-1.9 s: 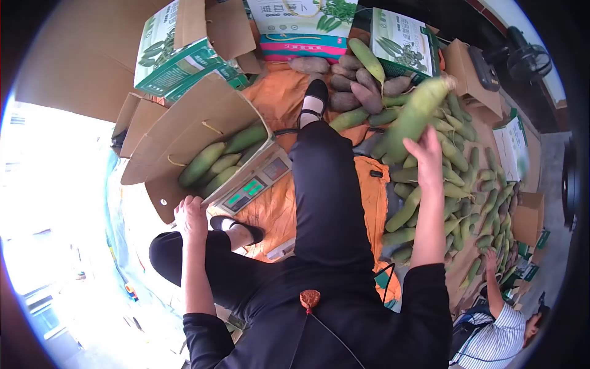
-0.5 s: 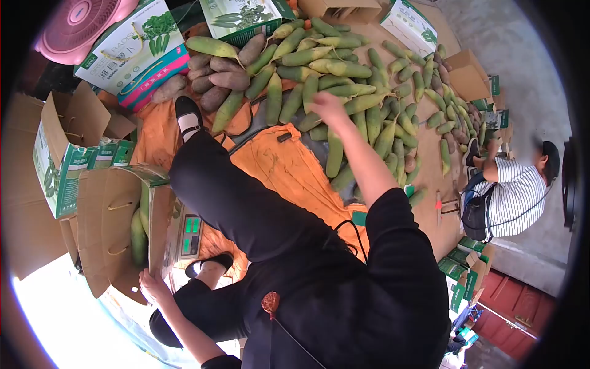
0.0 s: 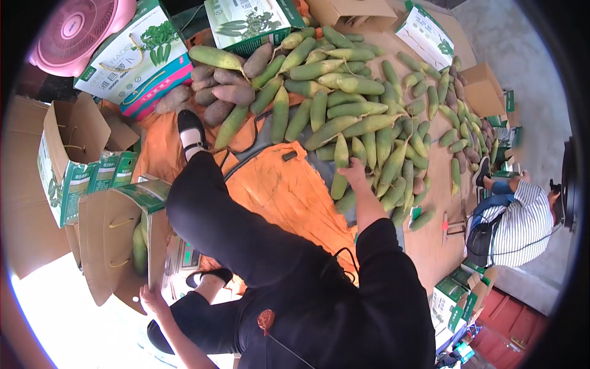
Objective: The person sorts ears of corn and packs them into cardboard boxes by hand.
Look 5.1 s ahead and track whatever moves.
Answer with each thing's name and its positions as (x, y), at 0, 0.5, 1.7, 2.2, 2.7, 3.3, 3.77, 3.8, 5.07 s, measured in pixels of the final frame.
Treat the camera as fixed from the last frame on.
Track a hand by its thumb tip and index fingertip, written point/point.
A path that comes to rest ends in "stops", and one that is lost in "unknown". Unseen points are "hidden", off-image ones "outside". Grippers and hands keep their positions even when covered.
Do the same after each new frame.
slender green radish: (340, 166) (331, 163) (149, 223) (149, 223) (149, 223) (149, 223) (149, 223) (149, 223) (148, 230)
left hand: (154, 286)/(152, 290) (155, 288)/(152, 290) (155, 288)/(151, 288) (146, 293)/(135, 290) (139, 295)/(135, 292) (136, 295)/(134, 291) (135, 295)/(133, 291) (135, 294)/(133, 290) (141, 292)/(143, 294)
right hand: (337, 169)/(349, 158) (328, 174)/(334, 159) (133, 264)/(119, 252) (271, 156)/(268, 147) (318, 217)/(323, 217) (325, 223)/(327, 218) (322, 214)/(323, 209) (322, 214)/(322, 209) (135, 204)/(136, 192)

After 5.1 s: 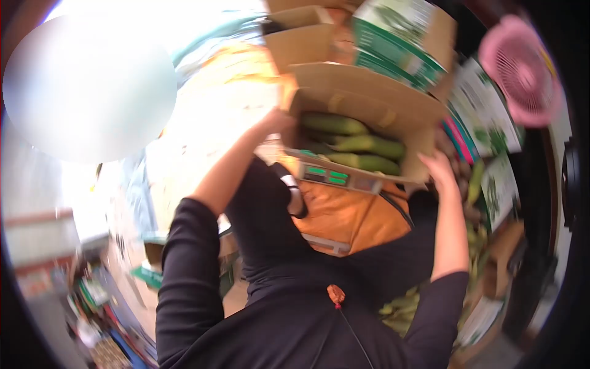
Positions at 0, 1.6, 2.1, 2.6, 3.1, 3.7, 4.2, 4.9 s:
open green and white cardboard box: (360, 129) (177, 221) (186, 221) stops
open green and white cardboard box: (404, 35) (404, 35) (404, 35) (404, 35) (408, 33) (388, 51) (358, 92) (355, 117)
left hand: (290, 126)/(283, 125) (154, 218)/(152, 217) (123, 186)/(118, 186) (260, 101)/(262, 80) (341, 137)/(345, 122) (339, 154)/(344, 142) (342, 178)/(348, 174) (328, 154)/(336, 141)
right hand: (420, 156)/(421, 150) (206, 222)/(211, 219) (236, 132)/(234, 126) (440, 99)/(438, 99) (451, 57)/(447, 62) (405, 61)/(399, 59) (393, 149)/(392, 139) (435, 170)/(435, 158)

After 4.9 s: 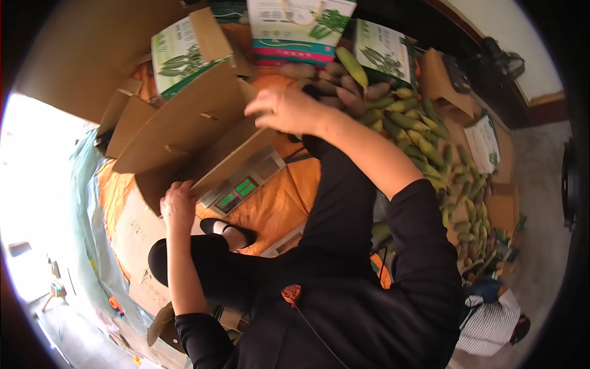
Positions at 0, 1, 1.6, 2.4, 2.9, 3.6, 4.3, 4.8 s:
long green radish: hidden (398, 171) (398, 171) (397, 153) (343, 57) hidden hidden hidden
left hand: (195, 198)/(191, 183) (197, 194)/(193, 188) (198, 194)/(194, 189) (199, 194)/(197, 188) (197, 196)/(198, 190) (201, 198)/(197, 193) (199, 200)/(197, 193) (195, 201)/(192, 194)
right hand: (262, 123)/(254, 114) (393, 206)/(393, 205) (419, 167)/(415, 172) (411, 148)/(409, 147) (401, 44)/(386, 41) (222, 157)/(218, 152) (263, 119)/(252, 105) (433, 179)/(433, 180)

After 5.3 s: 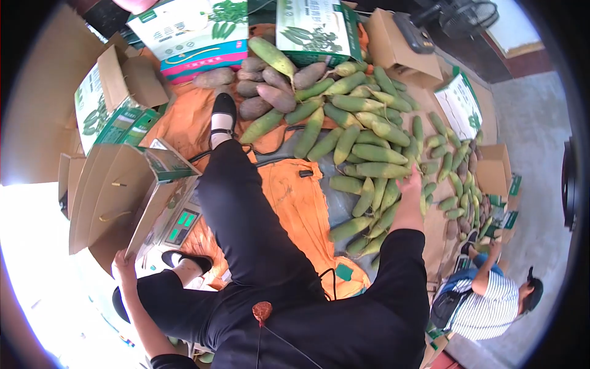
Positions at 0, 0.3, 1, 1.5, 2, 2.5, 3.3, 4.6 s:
long green radish with thin root: (381, 170) (372, 168) (130, 110) (142, 160) (148, 178) (151, 187) stops
small pale green radish: (364, 196) (364, 196) (364, 196) (364, 196) (364, 196) (365, 196) (366, 196) (94, 208)
right hand: (414, 163)/(411, 167) (407, 154)/(407, 155) (150, 35)/(153, 35) (93, 232)/(91, 228) (133, 217)/(134, 215) (120, 169)/(118, 153) (364, 190)/(376, 181) (105, 215)/(86, 191)

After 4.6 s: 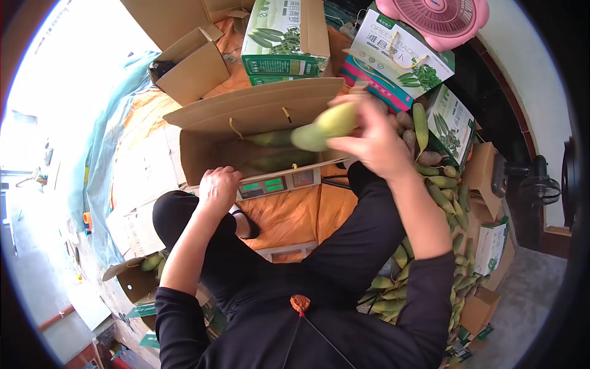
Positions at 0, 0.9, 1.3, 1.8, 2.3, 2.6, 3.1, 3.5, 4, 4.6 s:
small pale green radish: (324, 126) hidden hidden hidden hidden hidden hidden (258, 164) stops
thick green radish: (379, 281) (379, 281) (379, 281) (378, 281) (371, 252) (383, 235) (380, 233) (372, 211) (330, 118) hidden
right hand: (333, 144)/(336, 108) (426, 165)/(426, 152) (392, 257)/(393, 256) (366, 278)/(365, 282) (366, 256)/(363, 260) (372, 252)/(383, 244) (377, 243)/(388, 235) (392, 231)/(404, 221) (360, 138)/(357, 104) (253, 142)/(249, 120)

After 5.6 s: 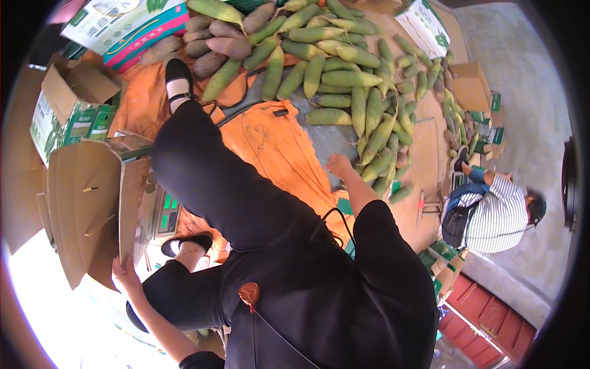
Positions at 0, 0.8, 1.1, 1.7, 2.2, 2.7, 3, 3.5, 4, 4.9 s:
tapered green radish: (378, 140) (380, 137) (376, 141) (203, 60) (63, 234) hidden hidden hidden hidden (80, 210)
green radish with long root: hidden hidden hidden hidden hidden (379, 139) (379, 139) (379, 139) (382, 136) (91, 73)
right hand: (326, 166)/(329, 162) (374, 162)/(386, 153) (359, 158)/(371, 148) (225, 71)/(249, 12) (68, 238)/(47, 205) (75, 183)/(81, 163) (266, 89)/(271, 84) (371, 147)/(373, 150) (372, 134)/(379, 140) (132, 115)/(115, 46)

